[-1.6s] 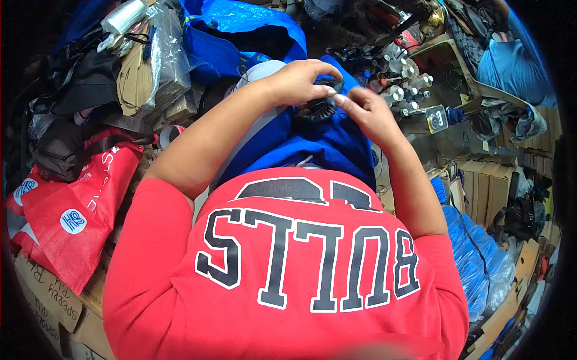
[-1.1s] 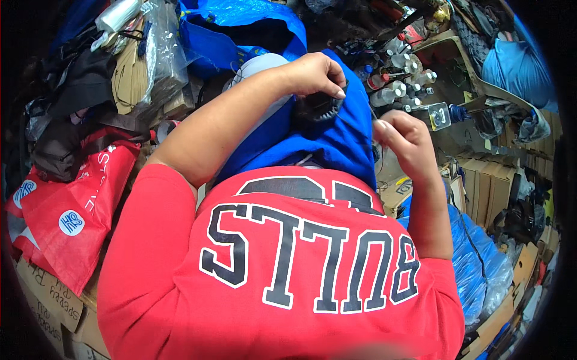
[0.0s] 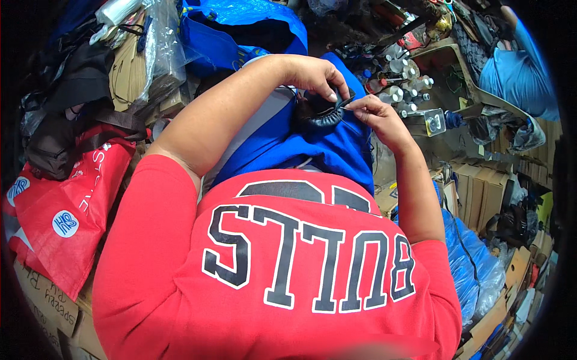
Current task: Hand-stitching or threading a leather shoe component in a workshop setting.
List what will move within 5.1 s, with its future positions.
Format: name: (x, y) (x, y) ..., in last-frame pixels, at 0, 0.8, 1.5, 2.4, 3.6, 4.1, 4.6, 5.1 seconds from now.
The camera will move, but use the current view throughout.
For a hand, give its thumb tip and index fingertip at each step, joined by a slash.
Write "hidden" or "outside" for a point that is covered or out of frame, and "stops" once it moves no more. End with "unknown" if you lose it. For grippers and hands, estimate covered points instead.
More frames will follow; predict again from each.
metal sewing needle: hidden (300, 94) (330, 103) (333, 106) hidden hidden hidden hidden
black stitching thread: hidden (315, 101) (251, 69) (252, 68) (259, 65) stops
left hand: (334, 104)/(343, 102) (266, 93)/(290, 91) (305, 99)/(321, 97) (316, 104)/(328, 102) (318, 100)/(320, 98) (323, 103)/(324, 100) (318, 100)/(319, 99) (313, 100)/(314, 100)
right hand: (354, 114)/(347, 109) (346, 129)/(340, 112) (356, 120)/(345, 110) (354, 116)/(344, 108) (353, 123)/(356, 121) (374, 124)/(376, 123) (351, 111)/(351, 110) (357, 105)/(361, 100)

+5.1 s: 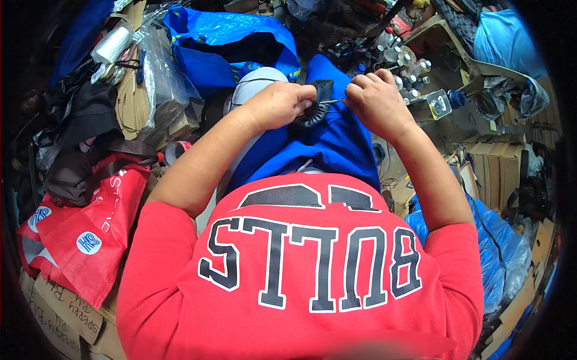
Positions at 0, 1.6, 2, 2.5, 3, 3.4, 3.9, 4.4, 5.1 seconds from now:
metal sewing needle: (332, 102) hidden hidden (359, 88) (338, 101) (338, 108) hidden hidden (346, 110)
black stitching thread: (252, 80) (230, 79) (308, 99) (341, 102) hidden hidden hidden (234, 87) (312, 99)
left hand: (307, 104)/(308, 103) (43, 97)/(38, 96) (284, 103)/(276, 105) (303, 95)/(310, 74) (330, 104)/(329, 97) (333, 104)/(337, 99) (327, 109)/(338, 103) (309, 102)/(311, 85) (277, 49)/(272, 72)
right hand: (350, 101)/(353, 95) (466, 177)/(469, 165) (354, 114)/(358, 118) (368, 94)/(360, 83) (347, 105)/(343, 101) (347, 112)/(346, 107) (350, 119)/(345, 116) (353, 95)/(349, 101) (389, 84)/(388, 109)

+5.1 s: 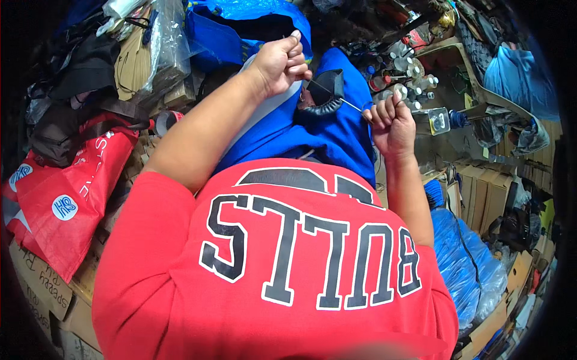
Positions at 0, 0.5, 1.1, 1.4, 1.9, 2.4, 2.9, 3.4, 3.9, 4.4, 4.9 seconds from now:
metal sewing needle: hidden hidden hidden hidden hidden hidden hidden hidden (325, 89) (337, 94) (335, 97)
black stitching thread: (323, 88) (260, 70) hidden hidden hidden hidden hidden hidden (252, 77) stops
left hand: (298, 32)/(289, 54) (319, 122)/(319, 105) (322, 101)/(325, 93) (348, 92)/(346, 81) (341, 94)/(348, 92) (342, 95)/(348, 95) (340, 98)/(353, 97) (335, 86)/(350, 84) (306, 95)/(314, 91) (310, 92)/(327, 89) (310, 92)/(328, 92)
right hand: (401, 91)/(395, 113) (339, 85)/(342, 69) (346, 85)/(356, 90) (346, 115)/(358, 128) (361, 115)/(357, 105) (354, 112)/(353, 105) (360, 109)/(353, 103) (349, 109)/(346, 100) (348, 123)/(344, 104) (355, 117)/(347, 103) (362, 110)/(349, 101)

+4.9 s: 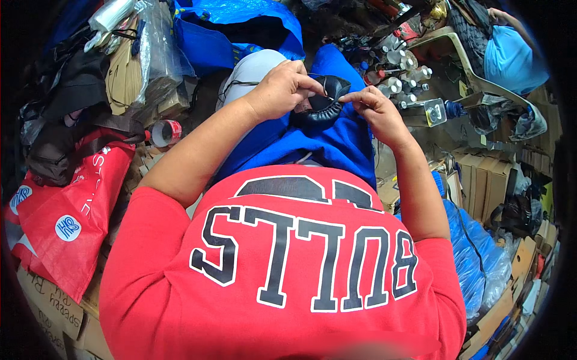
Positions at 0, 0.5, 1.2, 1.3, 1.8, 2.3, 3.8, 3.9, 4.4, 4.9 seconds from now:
black stitching thread: (242, 82) (241, 81) (242, 82) (242, 82) (242, 81) (246, 81) (240, 81) (314, 94) (277, 73) (216, 47)
left hand: (303, 94)/(322, 93) (321, 99)/(330, 97) (316, 97)/(322, 92) (316, 95)/(322, 90) (315, 90)/(318, 84) (319, 101)/(323, 94) (306, 97)/(309, 94) (259, 90)/(265, 89) (321, 130)/(313, 138) unknown
right hand: (357, 108)/(343, 100) (349, 108)/(340, 99) (346, 115)/(340, 98) (348, 112)/(342, 97) (352, 109)/(344, 98) (345, 108)/(339, 96) (349, 101)/(345, 98) (370, 104)/(365, 101) (344, 85)/(338, 97) (457, 174)/(460, 167)

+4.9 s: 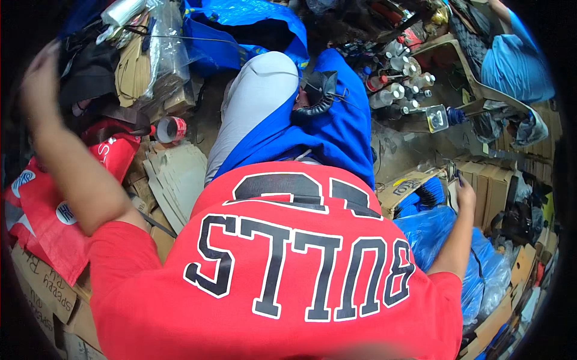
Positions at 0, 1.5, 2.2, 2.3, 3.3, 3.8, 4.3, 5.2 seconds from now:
black leather shoe: (316, 94) (320, 98) (323, 102) (323, 102) (323, 96) (323, 96) (328, 98) (322, 106)
metal sewing needle: hidden (351, 86) (344, 101) (343, 102) (352, 105) (356, 106) (362, 110) (375, 118)
black stitching thread: (230, 43) hidden hidden hidden (351, 90) (321, 88) (255, 77) (261, 64)
left hand: (51, 47)/(49, 50) (330, 93)/(334, 76) (335, 99)/(340, 96) (335, 100)/(341, 96) (291, 60)/(291, 63) (267, 33)/(270, 52) (316, 122)/(321, 108) (346, 101)/(342, 93)
right hand: (457, 183)/(460, 176) (364, 93)/(361, 86) (352, 109)/(349, 102) (353, 109)/(349, 102) (378, 82)/(369, 88) (393, 94)/(382, 103) (338, 90)/(346, 84) (380, 124)/(388, 137)

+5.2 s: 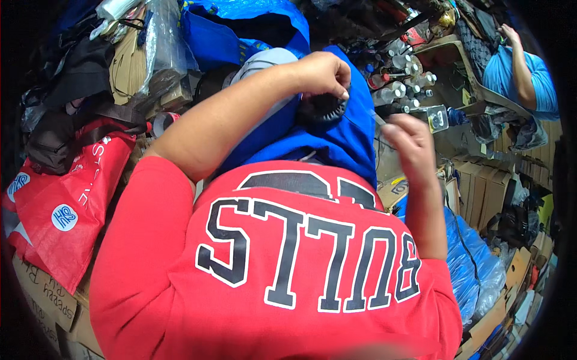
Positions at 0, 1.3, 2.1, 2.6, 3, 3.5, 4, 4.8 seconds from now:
metal sewing needle: (378, 119) (350, 100) hidden hidden hidden hidden hidden (346, 102)
metal sewing needle: hidden hidden hidden hidden (316, 90) (333, 98) (333, 98) (328, 95)
black stitching thread: (257, 63) hidden hidden (288, 90) (242, 79) (247, 78) stops
left hand: (347, 99)/(343, 91) (340, 100)/(349, 98) (339, 98)/(346, 92) (265, 74)/(266, 68) (293, 91)/(312, 89) (308, 97)/(326, 95) (309, 96)/(327, 95) (322, 100)/(331, 91)
right hand: (383, 126)/(390, 139) (357, 112)/(351, 104) (353, 111)/(350, 101) (352, 119)/(346, 106) (349, 124)/(342, 106) (359, 108)/(347, 102) (361, 111)/(347, 102) (350, 108)/(344, 97)

